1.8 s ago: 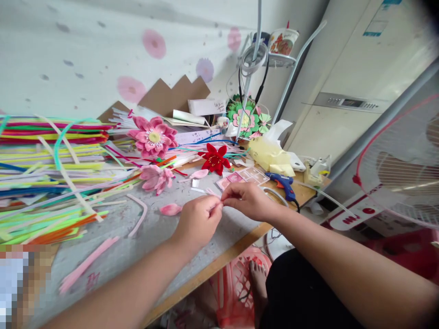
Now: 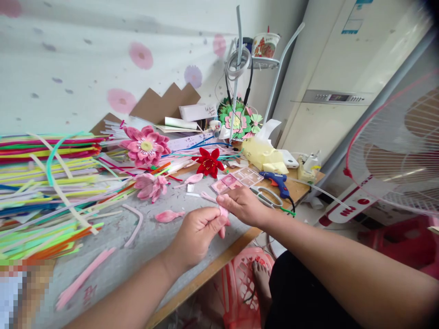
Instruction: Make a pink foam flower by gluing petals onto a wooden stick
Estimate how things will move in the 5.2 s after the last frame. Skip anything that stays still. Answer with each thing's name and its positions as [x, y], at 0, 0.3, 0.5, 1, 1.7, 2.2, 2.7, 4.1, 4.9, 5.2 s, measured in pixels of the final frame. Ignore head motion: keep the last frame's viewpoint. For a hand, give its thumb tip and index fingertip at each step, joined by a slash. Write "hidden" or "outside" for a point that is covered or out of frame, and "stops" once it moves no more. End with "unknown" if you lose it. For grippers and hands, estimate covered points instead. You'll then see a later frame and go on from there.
pale pink petal: [224, 211] [221, 198] [222, 201] [223, 199] [220, 201] [222, 207] [210, 193] [202, 204] [213, 215] [205, 210]
left hand: [225, 217]/[223, 237] [220, 209]/[224, 221] [222, 213]/[226, 226] [223, 213]/[227, 229] [221, 214]/[228, 223] [224, 218]/[230, 228] [214, 203]/[221, 210] [205, 203]/[206, 209] [212, 214]/[212, 232] [206, 211]/[206, 226]
right hand: [217, 197]/[230, 215] [225, 186]/[229, 207] [222, 194]/[233, 207] [216, 203]/[225, 221] [226, 184]/[227, 209] [216, 196]/[225, 211] [225, 192]/[218, 198] [235, 187]/[232, 191] [232, 191]/[226, 185] [224, 208]/[213, 190]

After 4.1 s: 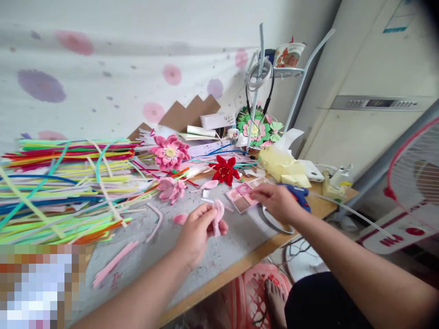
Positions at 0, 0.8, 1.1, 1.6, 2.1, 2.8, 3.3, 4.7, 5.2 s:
pale pink petal: [218, 210] [228, 223] [221, 217] [223, 220] [224, 217] [229, 223] [229, 232] [224, 214] [232, 213]
left hand: [221, 210]/[221, 216] [227, 222]/[226, 240] [221, 218]/[221, 233] [224, 221]/[224, 236] [225, 220]/[223, 234] [228, 227]/[226, 243] [232, 230]/[227, 242] [223, 218]/[224, 229] [226, 223]/[230, 233]
right hand: [252, 197]/[248, 200] [248, 200]/[243, 193] [239, 217]/[229, 198] [238, 238]/[225, 216] [242, 234]/[230, 206] [236, 222]/[233, 222] [233, 232]/[230, 233] [229, 210]/[233, 211] [224, 209]/[229, 224]

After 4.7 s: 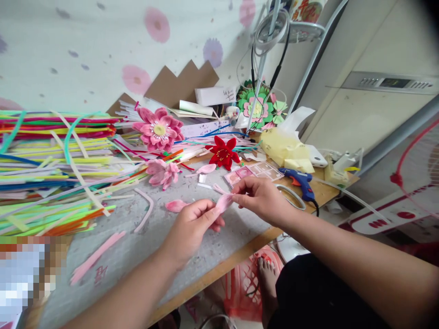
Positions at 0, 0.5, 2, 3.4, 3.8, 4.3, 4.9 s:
pale pink petal: [224, 202] [233, 202] [221, 191] [219, 194] [222, 194] [224, 199] [218, 195]
left hand: [222, 206]/[223, 218] [227, 212]/[231, 223] [220, 205]/[226, 209] [211, 201]/[213, 211] [215, 201]/[219, 213] [215, 205]/[216, 222] [213, 208]/[213, 223]
right hand: [229, 198]/[233, 198] [225, 197]/[229, 214] [253, 163]/[245, 168] [240, 222]/[227, 192] [250, 170]/[242, 163] [240, 173]/[238, 173] [227, 221]/[218, 187]

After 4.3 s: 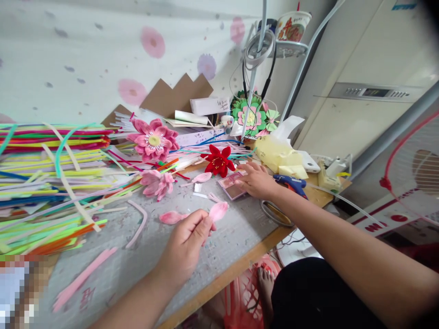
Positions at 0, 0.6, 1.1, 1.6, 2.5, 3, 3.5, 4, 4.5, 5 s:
pale pink petal: [218, 211] [212, 206] [209, 207] [207, 199] [204, 205] [206, 203] [204, 202] [203, 203] [204, 204] [208, 204]
left hand: [209, 217]/[211, 235] [207, 220]/[208, 237] [208, 217]/[208, 234] [202, 208]/[206, 215] [199, 210]/[202, 213] [198, 210]/[200, 215] [196, 209]/[198, 216] [196, 209]/[201, 216] [197, 210]/[202, 217] [200, 211]/[202, 216]
right hand: [235, 182]/[233, 182] [221, 235]/[212, 199] [223, 228]/[213, 197] [235, 184]/[234, 183] [217, 238]/[205, 203] [226, 196]/[222, 181] [232, 186]/[232, 181] [215, 237]/[204, 203] [216, 236]/[205, 203] [234, 186]/[232, 183]

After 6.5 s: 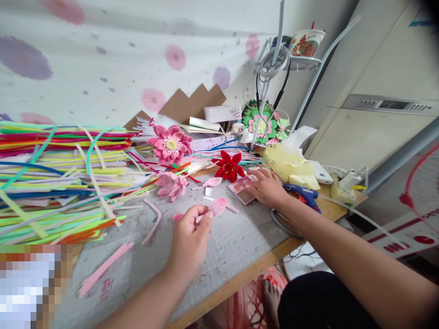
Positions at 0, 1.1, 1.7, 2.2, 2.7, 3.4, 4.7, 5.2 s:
pale pink petal: [218, 207] [216, 206] [215, 203] [223, 204] [219, 202] [212, 198] [202, 203] [189, 190]
left hand: [211, 212]/[212, 217] [210, 212]/[212, 218] [214, 209]/[220, 215] [223, 214]/[228, 224] [216, 212]/[223, 224] [212, 208]/[218, 218] [201, 207]/[209, 218] [195, 200]/[204, 203]
right hand: [246, 186]/[244, 188] [229, 223]/[223, 196] [236, 217]/[228, 191] [233, 220]/[228, 194] [230, 235]/[221, 204] [244, 186]/[242, 184] [225, 216]/[209, 200] [228, 192]/[227, 193]

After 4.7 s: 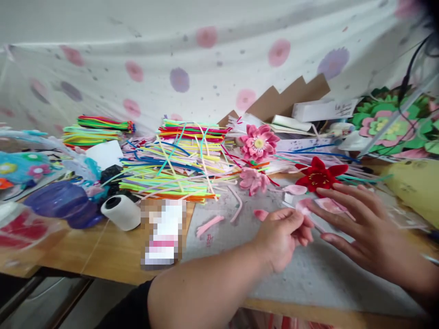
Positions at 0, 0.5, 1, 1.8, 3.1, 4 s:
pale pink petal: [304, 207] [286, 190] [313, 192] [370, 198] [350, 194] [308, 229]
partly assembled pale pink flower: [254, 181] [254, 181] [254, 181] [254, 181] [309, 178] [275, 213]
left hand: [305, 212]/[310, 226] [293, 201]/[300, 207] [307, 208]/[308, 222] [255, 167]/[252, 163] [280, 160]/[282, 165] [300, 250]/[296, 209]
right hand: [324, 231]/[312, 207] [336, 206]/[335, 207] [313, 201]/[294, 203] [361, 212]/[341, 223] [346, 214]/[342, 220] [308, 251]/[303, 261]

